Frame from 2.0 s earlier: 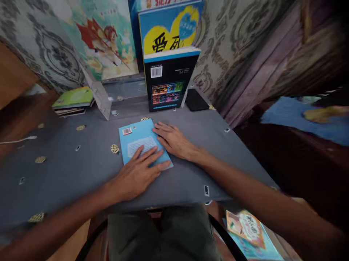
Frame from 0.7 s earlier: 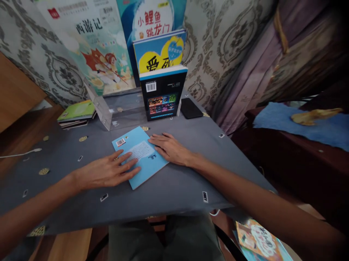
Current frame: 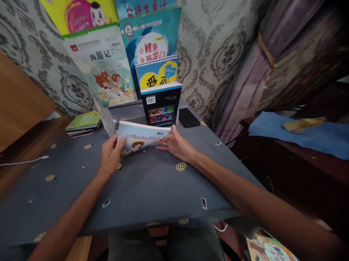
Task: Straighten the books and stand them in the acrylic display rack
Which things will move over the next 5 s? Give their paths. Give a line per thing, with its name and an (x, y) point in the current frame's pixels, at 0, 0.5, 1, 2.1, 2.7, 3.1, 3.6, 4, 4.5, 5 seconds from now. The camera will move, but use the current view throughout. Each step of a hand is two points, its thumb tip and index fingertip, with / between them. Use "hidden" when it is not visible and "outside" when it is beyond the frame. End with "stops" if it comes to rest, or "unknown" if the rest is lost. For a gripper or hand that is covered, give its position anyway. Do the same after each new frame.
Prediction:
light blue book with girl on cover: (141, 138) (145, 148) (148, 158) (147, 155) (148, 156) (145, 157) (145, 159) (146, 158) (140, 160) (139, 162)
left hand: (125, 137)/(128, 140) (128, 133)/(131, 140) (130, 147)/(132, 143) (163, 180)/(173, 173) (146, 164)/(153, 160) (134, 158)/(135, 150) (132, 158)/(134, 153) (133, 159)/(134, 152) (127, 159)/(127, 152) (138, 162)/(139, 152)
right hand: (170, 125)/(148, 135) (157, 147)/(157, 151) (155, 145)/(159, 153) (158, 142)/(153, 136) (156, 145)/(153, 137) (157, 163)/(155, 152) (160, 173)/(155, 163) (159, 165)/(156, 154) (156, 162)/(150, 148) (155, 154)/(149, 149)

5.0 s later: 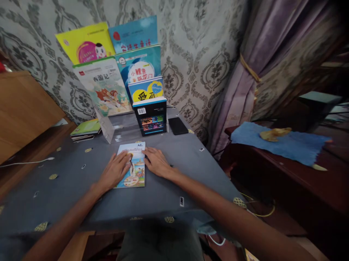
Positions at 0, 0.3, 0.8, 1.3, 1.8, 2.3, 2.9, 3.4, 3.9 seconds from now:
light blue book with girl on cover: (131, 164) (130, 163) (131, 164) (130, 165) (129, 161) (131, 163) (117, 167) stops
left hand: (129, 164)/(132, 156) (143, 191)/(152, 178) (141, 184)/(152, 176) (146, 184)/(145, 169) (135, 171)/(140, 169) (129, 162)/(129, 154) (114, 152)/(121, 147) (137, 160)/(133, 156) (135, 157)/(134, 155)
right hand: (144, 158)/(140, 153) (144, 146)/(141, 143) (145, 146)/(141, 142) (147, 148)/(140, 142) (149, 147)/(142, 141) (145, 151)/(140, 146) (137, 160)/(131, 159) (145, 153)/(137, 145) (146, 150)/(140, 143)

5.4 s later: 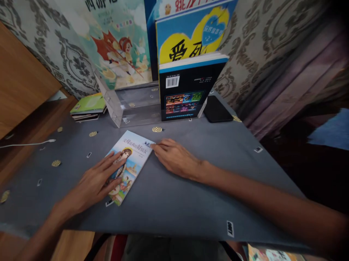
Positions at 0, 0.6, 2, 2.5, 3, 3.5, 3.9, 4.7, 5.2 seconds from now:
light blue book with girl on cover: (125, 163) (123, 157) (121, 159) (120, 159) (126, 162) (123, 157) (117, 137) (108, 111) (89, 34)
left hand: (119, 177)/(127, 158) (126, 190)/(132, 172) (119, 177)/(126, 169) (110, 149)/(109, 140) (110, 139)/(111, 140) (92, 127)/(107, 127) (79, 121)/(100, 123) (61, 97)/(86, 115) unknown
right hand: (156, 151)/(150, 150) (146, 149)/(140, 144) (142, 157)/(135, 151) (130, 174)/(134, 148) (140, 159)/(139, 140) (137, 150)/(135, 146) (140, 142)/(139, 146) (134, 113)/(126, 93) (119, 27)/(102, 3)

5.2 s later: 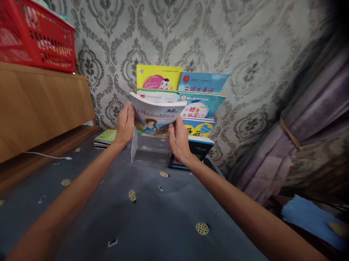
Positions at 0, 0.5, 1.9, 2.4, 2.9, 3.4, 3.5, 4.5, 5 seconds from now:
light blue book with girl on cover: (155, 120) (149, 128) (149, 132) stops
right hand: (171, 124)/(165, 113) (164, 135)/(160, 123) (159, 139)/(163, 126) (159, 141)/(161, 129) (160, 140)/(161, 128) (159, 141)/(162, 129) (159, 141)/(162, 130) (159, 146)/(162, 134) (160, 159)/(156, 147)

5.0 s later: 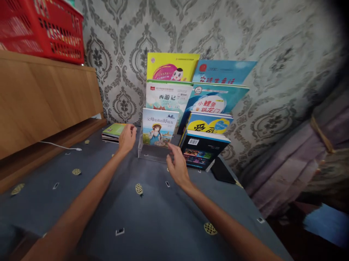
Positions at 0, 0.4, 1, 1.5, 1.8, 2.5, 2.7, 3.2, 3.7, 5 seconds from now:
green book with guitar player on cover: (115, 130) (121, 130) (122, 131) (121, 135) (121, 135) (111, 160) (113, 163) (122, 181) (158, 216) (164, 212)
left hand: (134, 128)/(134, 127) (125, 139)/(119, 131) (132, 139)/(128, 132) (128, 148)/(124, 141) (126, 147)/(125, 140) (116, 175)/(117, 174) (111, 156)/(112, 153) (118, 167)/(119, 161) (138, 186)/(143, 181) (160, 243)/(161, 218)
right hand: (168, 155)/(165, 143) (160, 175)/(153, 171) (159, 176)/(153, 175) (159, 177)/(152, 176) (159, 177)/(152, 176) (158, 178)/(151, 176) (157, 178)/(151, 176) (155, 178)/(149, 175) (145, 200)/(140, 198) (190, 215)/(181, 204)

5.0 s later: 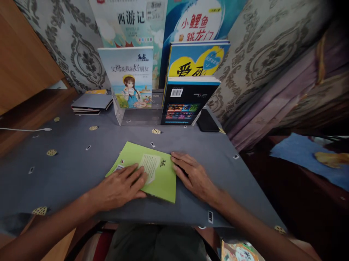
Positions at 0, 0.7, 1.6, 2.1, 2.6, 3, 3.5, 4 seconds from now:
green book with guitar player on cover: (146, 170) (150, 155) (146, 157) stops
left hand: (145, 194)/(146, 175) (130, 147)/(122, 162) (130, 145)/(130, 145) (131, 140)/(135, 137) (128, 140)/(133, 134) (132, 142)/(134, 134) stops
right hand: (174, 167)/(166, 159) (170, 164)/(168, 156) (154, 153)/(156, 141) (142, 156)/(137, 150) (148, 148)/(147, 137) (155, 147)/(153, 135) (135, 197)/(123, 183) (152, 150)/(146, 140)

